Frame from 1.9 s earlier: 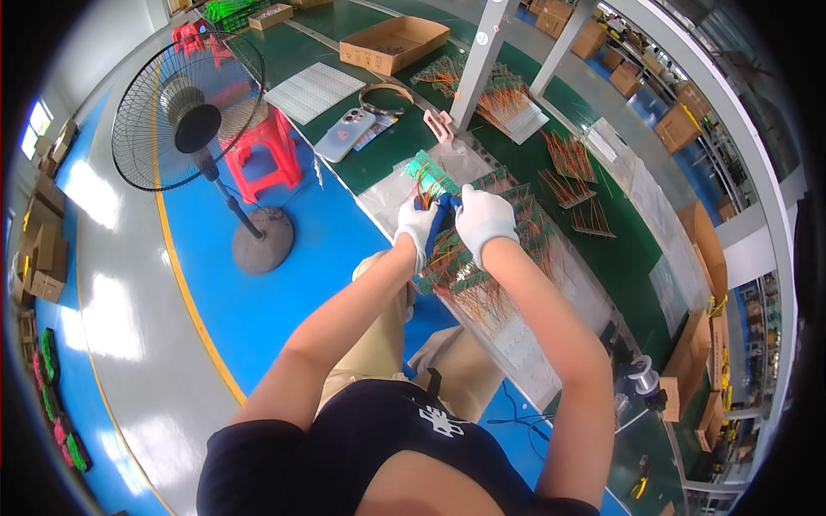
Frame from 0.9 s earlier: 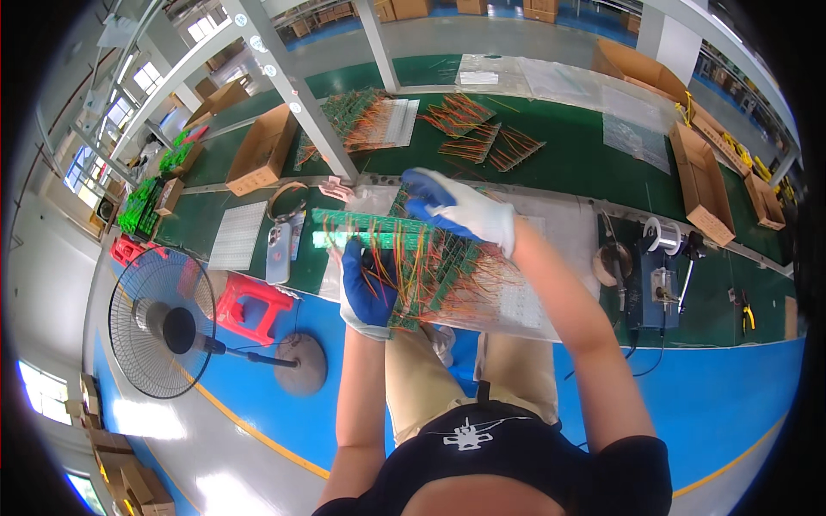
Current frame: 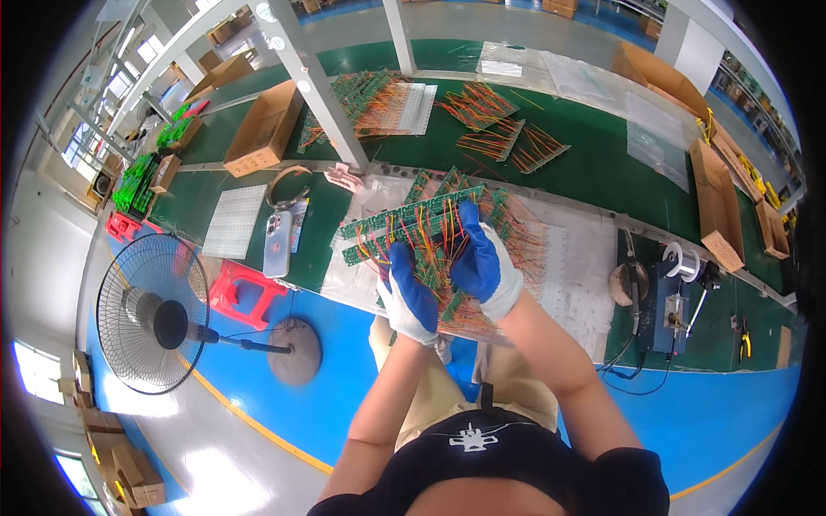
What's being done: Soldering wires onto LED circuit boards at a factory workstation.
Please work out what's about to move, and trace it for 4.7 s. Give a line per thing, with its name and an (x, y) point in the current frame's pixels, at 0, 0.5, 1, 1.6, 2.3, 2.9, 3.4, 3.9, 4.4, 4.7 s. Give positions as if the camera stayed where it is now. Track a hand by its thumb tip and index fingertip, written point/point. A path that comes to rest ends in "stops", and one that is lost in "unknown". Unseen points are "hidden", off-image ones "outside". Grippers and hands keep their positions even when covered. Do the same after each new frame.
green circuit board strip with wires: (413, 224) (409, 231) (461, 145) (557, 155) (505, 137) stops
green circuit board strip with wires: (542, 154) (542, 154) (542, 154) (542, 154) (514, 130) (536, 139) (506, 151) stops
green circuit board strip with wires: (505, 141) (505, 141) (505, 141) (505, 141) (505, 141) (505, 141) (505, 141) (505, 141) (490, 148) (487, 125)
left hand: (394, 248)/(402, 224) (395, 253)/(399, 231) (393, 304)/(396, 275) (323, 383)/(328, 362) (330, 377)/(339, 355) (330, 377)/(342, 358) (335, 376)/(349, 360) stops
right hand: (473, 213)/(445, 203) (472, 219)/(457, 208) (554, 110)/(536, 100) (577, 160)/(580, 154) (543, 133)/(537, 125) (548, 113)/(547, 109) (549, 108)/(546, 106) (583, 119)/(589, 121) (514, 153)/(506, 144) (512, 134)/(512, 126)

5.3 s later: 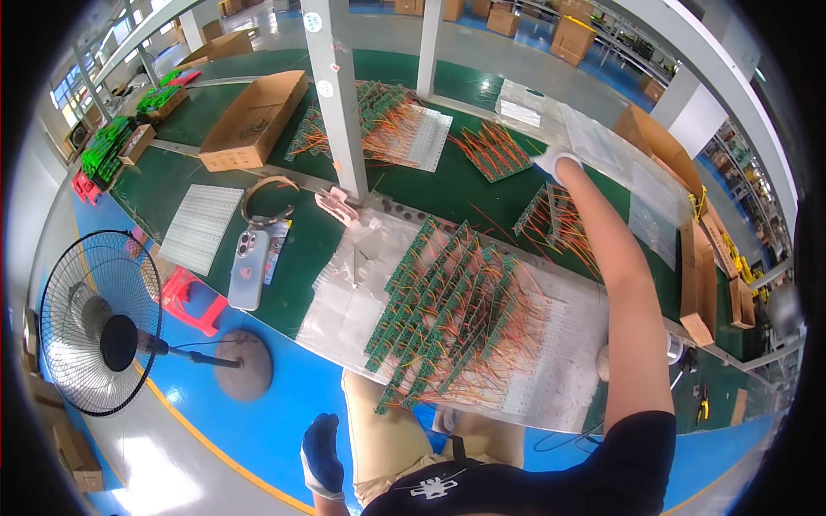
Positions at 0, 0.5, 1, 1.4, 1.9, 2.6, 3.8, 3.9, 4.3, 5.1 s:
green circuit board panel with wires: (494, 154) (476, 151) (442, 302) (425, 478) (430, 425) (372, 397) (401, 396) (396, 400) (400, 398) (387, 369)
left hand: (323, 433)/(328, 417) (307, 437)/(316, 419) (267, 412)/(240, 359) (373, 425)/(380, 401) (378, 381)/(379, 377) (328, 402)/(320, 382) (353, 380)/(367, 353) (351, 383)/(368, 359) (368, 366)/(374, 352) (333, 335)/(341, 326)
right hand: (538, 164)/(548, 166) (512, 154)/(514, 157) (474, 228)/(474, 208) (442, 400)/(398, 367) (408, 372)/(408, 352) (464, 271)/(444, 255) (377, 354)/(360, 335) (378, 359)/(363, 338) (386, 354)/(371, 336) (402, 331)/(399, 316)

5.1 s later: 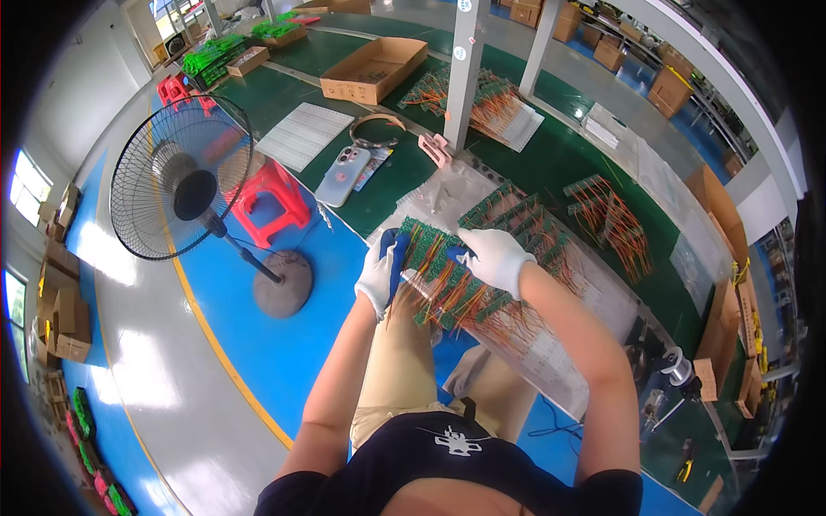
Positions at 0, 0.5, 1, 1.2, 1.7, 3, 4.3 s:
green circuit board panel with wires: (445, 268) (410, 247) (363, 299) (394, 282) (449, 282) (444, 264) (442, 236)
left hand: (405, 236)/(412, 236) (353, 238)/(370, 233) (307, 289)/(322, 281) (334, 272)/(350, 266) (411, 260)/(422, 246) (419, 244)/(423, 231) (437, 245)/(440, 235)
right hand: (462, 254)/(463, 243) (545, 195)/(535, 175) (582, 181)/(568, 153) (549, 164)/(543, 127) (433, 252)/(410, 229) (449, 252)/(448, 244) (452, 236)/(447, 222)

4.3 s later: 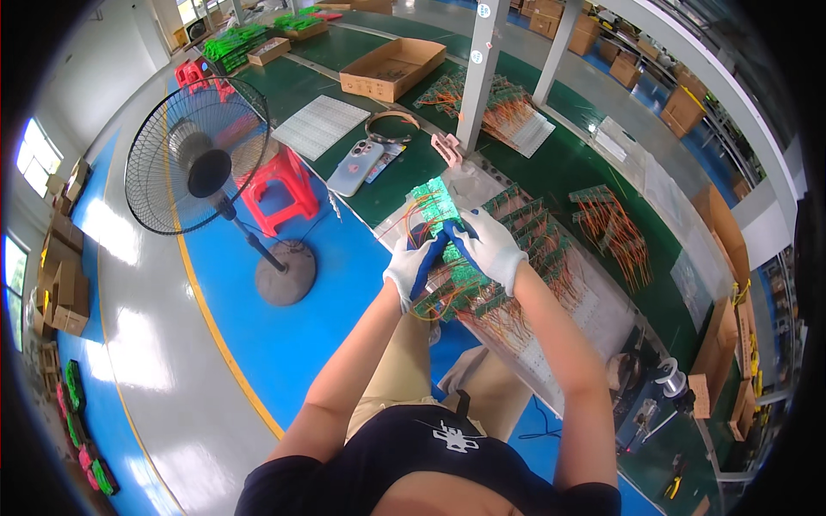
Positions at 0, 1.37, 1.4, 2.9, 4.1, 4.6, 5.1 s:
green circuit board panel with wires: (445, 230) (308, 287) (312, 286) (566, 176) (542, 173) hidden hidden
left hand: (440, 238)/(443, 229) (284, 298)/(292, 283) (288, 297)/(296, 281) (351, 299)/(358, 279) (286, 336)/(310, 283) (401, 374)/(414, 330) (358, 292)/(371, 245)
right hand: (455, 231)/(451, 217) (579, 192)/(575, 172) (569, 187)/(568, 166) (580, 161)/(588, 156) (381, 279)/(349, 262) (481, 313)/(432, 293) (437, 297)/(425, 282)

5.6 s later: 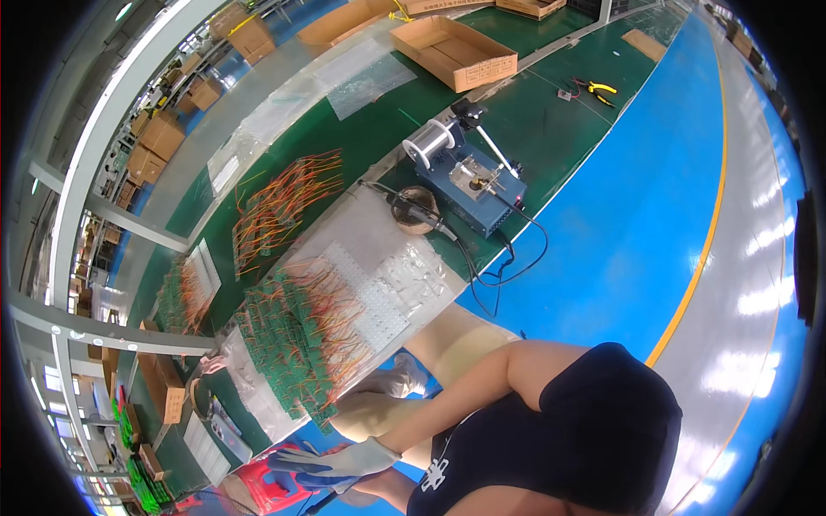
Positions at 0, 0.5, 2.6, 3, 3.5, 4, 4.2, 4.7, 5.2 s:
small green circuit board with red and black wires: hidden hidden (538, 110) (447, 242) (348, 322) (196, 405) (163, 406) hidden hidden
right hand: (332, 486)/(322, 491) (420, 431)/(406, 438) (564, 100)/(529, 113) (454, 210)/(433, 249) (385, 271)/(380, 304) (247, 466)/(211, 462) (214, 433)/(177, 422) (198, 415)/(172, 392) (282, 491)/(278, 475)

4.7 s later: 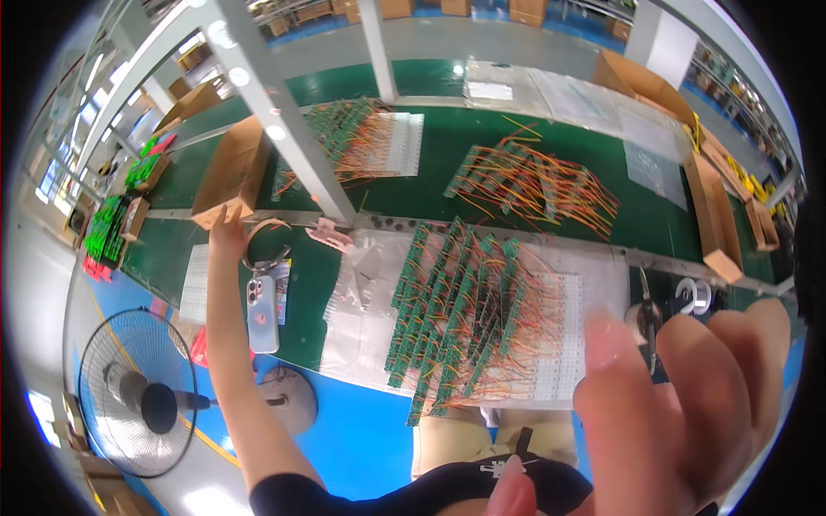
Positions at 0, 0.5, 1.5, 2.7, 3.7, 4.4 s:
soldering iron: (649, 319) (649, 319) (649, 319) (649, 319) (653, 327) (592, 383)
long green circuit strip with red and yellow wires: (512, 297) (512, 297) (512, 297) (512, 297) (507, 321) (535, 339)
left hand: (225, 214)/(232, 205) (310, 419)/(314, 402) (474, 404)/(467, 385) (441, 151)/(431, 154) (483, 375)/(478, 356) (572, 398)/(567, 386)
right hand: (553, 448)/(557, 392) outside (537, 458)/(537, 433) (646, 378)/(641, 351) (665, 360)/(656, 344) (626, 398)/(613, 382)

